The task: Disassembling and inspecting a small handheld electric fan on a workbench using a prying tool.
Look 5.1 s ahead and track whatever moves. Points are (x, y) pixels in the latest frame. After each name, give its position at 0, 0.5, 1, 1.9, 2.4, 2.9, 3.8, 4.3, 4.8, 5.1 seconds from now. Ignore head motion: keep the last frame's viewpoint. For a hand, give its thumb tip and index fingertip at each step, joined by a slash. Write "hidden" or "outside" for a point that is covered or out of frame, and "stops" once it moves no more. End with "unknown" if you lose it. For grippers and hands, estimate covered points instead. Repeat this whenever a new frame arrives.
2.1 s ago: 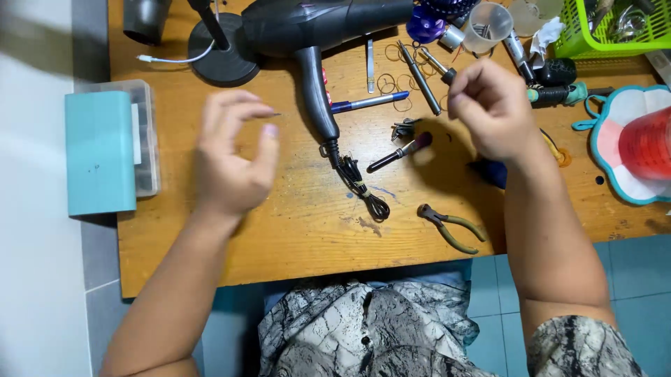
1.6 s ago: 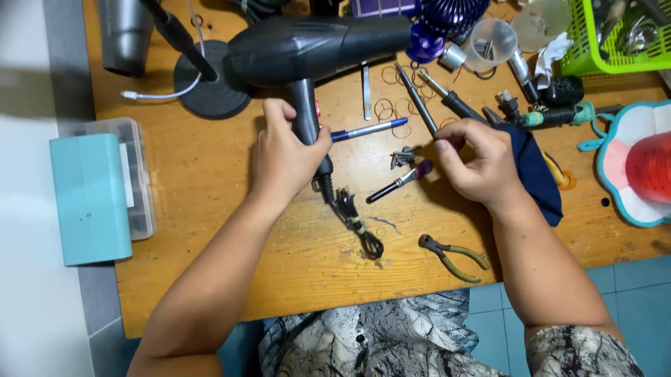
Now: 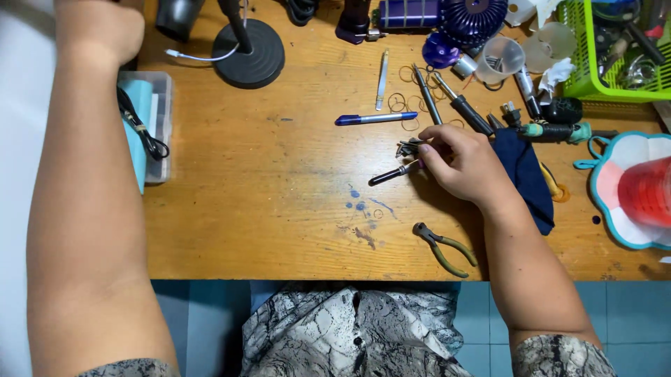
black hair dryer with bundled cord: hidden (162, 14) (173, 28) stops
dark purple handheld fan: (446, 16) (446, 16) hidden hidden hidden hidden (356, 150) (355, 154) (355, 164) (354, 162)
dark purple fan base cap: (354, 21) (354, 21) (354, 21) (354, 21) hidden hidden (339, 210) (320, 208) (315, 212) (315, 211)
right hand: (426, 145)/(421, 135) (419, 149)/(414, 136) (442, 204)/(451, 181) unknown

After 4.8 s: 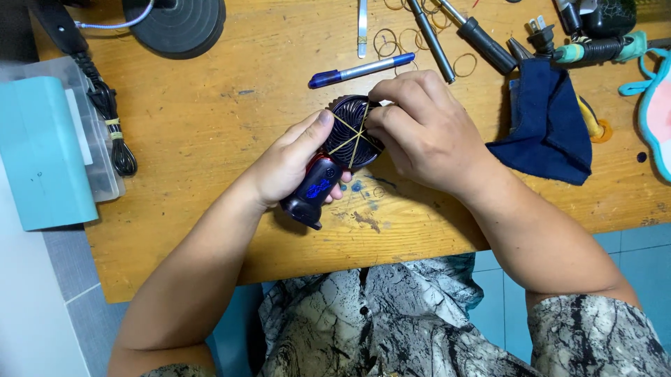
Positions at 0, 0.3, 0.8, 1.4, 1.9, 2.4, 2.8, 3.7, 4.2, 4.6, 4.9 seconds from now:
dark purple handheld fan: (341, 150) (339, 148) (337, 147) (332, 129) (281, 96) (282, 130) (346, 195) (319, 101) (322, 118) (327, 123) (329, 126)
dark purple fan base cap: (302, 212) (302, 211) (298, 209) (309, 203) (353, 143) (369, 130) (363, 110) (398, 80) (405, 107) (400, 126) (401, 132)
left hand: (330, 114)/(355, 132) (329, 113)/(353, 129) (325, 107)/(349, 147) (307, 103)/(341, 112) (316, 125)/(323, 87) (343, 144)/(337, 105) (359, 156)/(363, 127) (287, 85)/(293, 68) (304, 140)/(303, 89) (292, 75)/(311, 75) (301, 89)/(315, 80)
right hand: (371, 118)/(370, 119) (372, 117)/(373, 117) (367, 123)/(363, 111) (370, 124)/(373, 107) (341, 176)/(344, 114) (350, 164)/(370, 90) (365, 135)/(356, 97) (389, 108)/(409, 53) (383, 120)/(388, 74) (363, 146)/(384, 92) (365, 150)/(385, 102)

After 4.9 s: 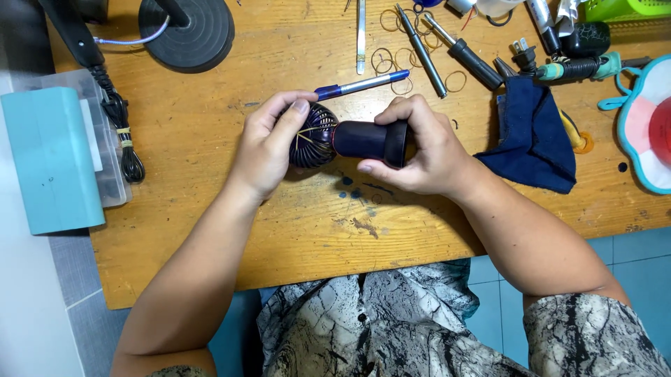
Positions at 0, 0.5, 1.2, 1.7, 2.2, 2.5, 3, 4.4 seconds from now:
dark purple handheld fan: (329, 137) (327, 141) (282, 95) (300, 112) (316, 91) (329, 106) (355, 124) (343, 128)
dark purple fan base cap: (396, 143) (401, 147) (380, 80) (342, 54) stops
left hand: (303, 104)/(316, 95) (310, 103)/(319, 99) (233, 67)/(268, 61) (258, 82)/(273, 65) (281, 119)/(286, 97) (342, 145)/(345, 124) (361, 161)/(313, 84) (342, 161)/(335, 137)
right hand: (363, 160)/(382, 116) (372, 170)/(379, 125) (364, 72)/(372, 56) (353, 54)/(355, 31) (364, 144)/(345, 107) (357, 145)/(348, 127) (392, 123)/(383, 68) (368, 117)/(372, 113)

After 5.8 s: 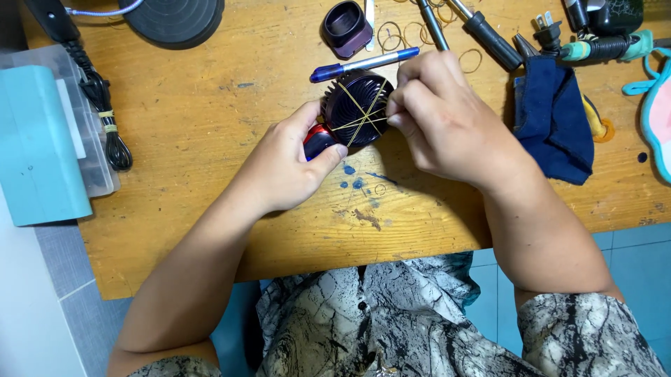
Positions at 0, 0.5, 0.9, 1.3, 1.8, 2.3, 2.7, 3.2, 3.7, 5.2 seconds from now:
dark purple handheld fan: (348, 118) (351, 128) (359, 130) (362, 144) (368, 142) (366, 136) (369, 149) (377, 169) (379, 185) (355, 115)
yellow rubber band: (367, 119) (369, 124) (383, 126) (386, 132) (394, 123) (392, 114) (394, 121) (389, 135) (394, 141) (391, 120)
left hand: (341, 149)/(342, 122) (343, 157)/(349, 136) (349, 160)/(360, 116) (347, 173)/(367, 132) (350, 170)/(358, 162) (348, 164)/(357, 158) (347, 179)/(356, 175) (354, 196)/(363, 188) (351, 213)/(382, 168) (363, 161)/(358, 121)
right hand: (396, 109)/(396, 109) (391, 116)/(393, 114) (418, 123)/(423, 127) (423, 124)/(447, 118) (425, 114)/(437, 107) (420, 101)/(420, 90) (431, 114)/(441, 90) (415, 119)/(429, 98) (398, 137)/(405, 120) (423, 120)/(404, 122)

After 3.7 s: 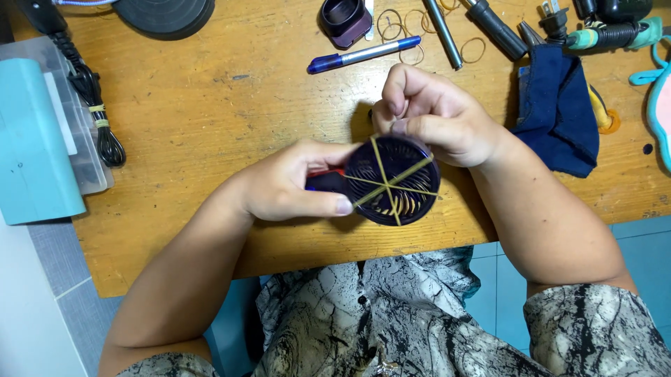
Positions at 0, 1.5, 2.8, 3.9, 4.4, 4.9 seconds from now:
dark purple handheld fan: (377, 180) (352, 108) (341, 102) (351, 98) (351, 93) (357, 96)
yellow rubber band: (392, 134) (389, 113) (434, 15) hidden hidden hidden
yellow rubber band: hidden (358, 95) (345, 86) (362, 73) (369, 66) (379, 75)
left hand: (348, 209)/(380, 162) (361, 155)/(355, 114) (348, 149)/(346, 109) (361, 144)/(338, 75) (369, 160)/(318, 73) (371, 163)/(323, 79)
right hand: (396, 130)/(404, 112) (422, 112)/(403, 115) (454, 5)/(439, 14) (382, 93)/(381, 64) (376, 97)/(380, 87) (386, 94)/(386, 94)

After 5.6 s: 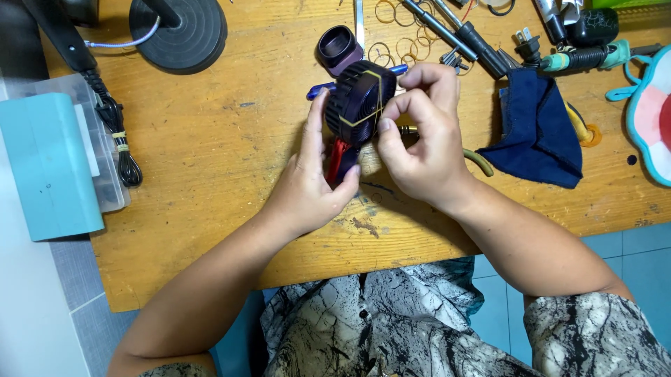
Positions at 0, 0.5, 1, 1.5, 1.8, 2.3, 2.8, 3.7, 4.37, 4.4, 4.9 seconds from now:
dark purple handheld fan: (354, 115) (355, 117) (350, 124) (343, 121) (340, 119) (342, 125) (345, 125) (346, 121) (333, 113) stops
yellow rubber band: (379, 98) (379, 104) (374, 105) (356, 102) (353, 100) (365, 106) (368, 105) (359, 102) (337, 92) (336, 92) (336, 83)
left hand: (356, 169)/(320, 90) (357, 160)/(331, 98) (365, 168)/(344, 104) (352, 159)/(337, 107) (347, 162)/(330, 112) (351, 166)/(315, 105) (355, 166)/(319, 105) (354, 154)/(346, 124) (349, 144)/(332, 117) (347, 143)/(332, 118) (334, 139)/(341, 130)
right hand: (387, 121)/(391, 122) (381, 128)/(385, 133) (384, 122)/(387, 127) (367, 128)/(376, 111) (367, 131)/(372, 110) (365, 128)/(367, 121) (369, 124)/(369, 124) (377, 114)/(379, 116) (361, 124)/(386, 125) (361, 125)/(384, 124) (375, 119)/(389, 115)

